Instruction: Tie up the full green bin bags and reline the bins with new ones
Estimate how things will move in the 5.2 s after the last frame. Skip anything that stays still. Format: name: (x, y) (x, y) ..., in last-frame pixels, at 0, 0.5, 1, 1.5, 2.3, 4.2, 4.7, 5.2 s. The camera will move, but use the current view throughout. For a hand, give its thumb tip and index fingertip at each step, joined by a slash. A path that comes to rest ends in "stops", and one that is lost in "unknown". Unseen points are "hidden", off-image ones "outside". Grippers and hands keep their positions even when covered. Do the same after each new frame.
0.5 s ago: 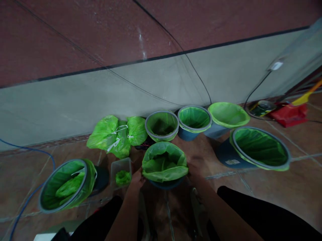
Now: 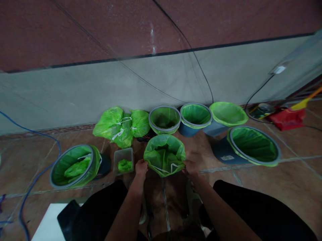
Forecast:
left hand: (147, 163)/(147, 161) (143, 165)/(144, 159) (159, 175)/(162, 175) (158, 175)/(158, 173) (152, 173)/(154, 169) unknown
right hand: (182, 160)/(183, 164) (188, 165)/(187, 162) (174, 174)/(172, 173) (174, 173)/(174, 174) (182, 173)/(180, 176) (188, 155)/(186, 158) (180, 143)/(180, 145) (184, 135)/(184, 136)

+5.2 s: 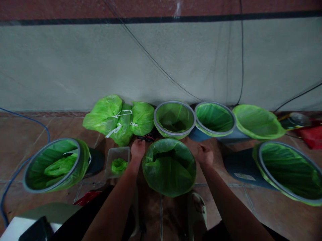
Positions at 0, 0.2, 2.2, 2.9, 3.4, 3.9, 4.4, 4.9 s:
left hand: (146, 141)/(146, 141) (162, 144)/(162, 140) (148, 137)/(146, 135) (163, 142)/(161, 142) (153, 142)/(146, 131) (155, 141)/(151, 137) (152, 143)/(153, 142) (150, 148)/(151, 148)
right hand: (197, 144)/(196, 144) (183, 146)/(180, 144) (188, 165)/(191, 164) (179, 148)/(178, 145) (186, 159)/(184, 157) (179, 140)/(177, 140) (178, 143)/(177, 143) (178, 145)/(177, 147)

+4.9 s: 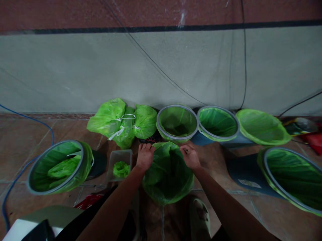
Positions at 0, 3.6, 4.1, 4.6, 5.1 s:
green bin bag: (168, 173) (161, 173) (160, 170) (162, 171) (162, 174)
blue plastic bin: (168, 174) (161, 174) (160, 171) (160, 172) (160, 175)
left hand: (153, 152)/(154, 152) (142, 161)/(146, 159) (140, 161)/(146, 159) (143, 156)/(143, 152) (142, 157)/(146, 156)

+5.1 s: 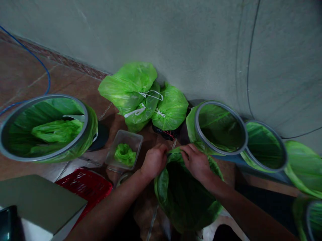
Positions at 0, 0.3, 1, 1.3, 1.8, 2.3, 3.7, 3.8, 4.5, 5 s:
green bin bag: (188, 189) (189, 190) (191, 191) (191, 191) (170, 169) (170, 170) (171, 171) (170, 171) (173, 167) (174, 170)
blue plastic bin: (188, 190) (188, 190) (188, 190) (191, 192) (170, 171) (171, 170) stops
left hand: (163, 154)/(167, 154) (166, 157)/(168, 157) (174, 157)/(179, 150) (168, 158)/(171, 157) (158, 146)/(158, 133) (168, 131)/(167, 129) (174, 135)/(176, 135) (174, 135)/(175, 135) (166, 137)/(164, 122) (175, 134)/(178, 127)
right hand: (183, 151)/(179, 151) (185, 154)/(181, 155) (185, 151)/(177, 148) (183, 150)/(180, 150) (198, 159)/(195, 157) (193, 144)/(194, 142) (191, 139)/(187, 138) (190, 142)/(187, 139) (201, 161)/(202, 157) (196, 143)/(199, 137)

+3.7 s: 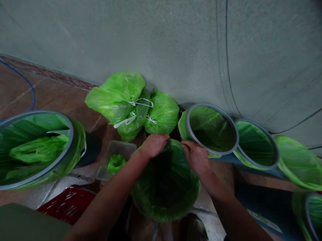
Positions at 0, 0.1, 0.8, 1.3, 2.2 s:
left hand: (167, 142)/(169, 141) (167, 142)/(168, 141) (158, 146)/(155, 130) (168, 141)/(170, 133) (176, 137)/(175, 134)
right hand: (184, 145)/(180, 144) (183, 148)/(181, 144) (196, 166)/(198, 162) (189, 149)/(192, 142) (177, 158)/(173, 156)

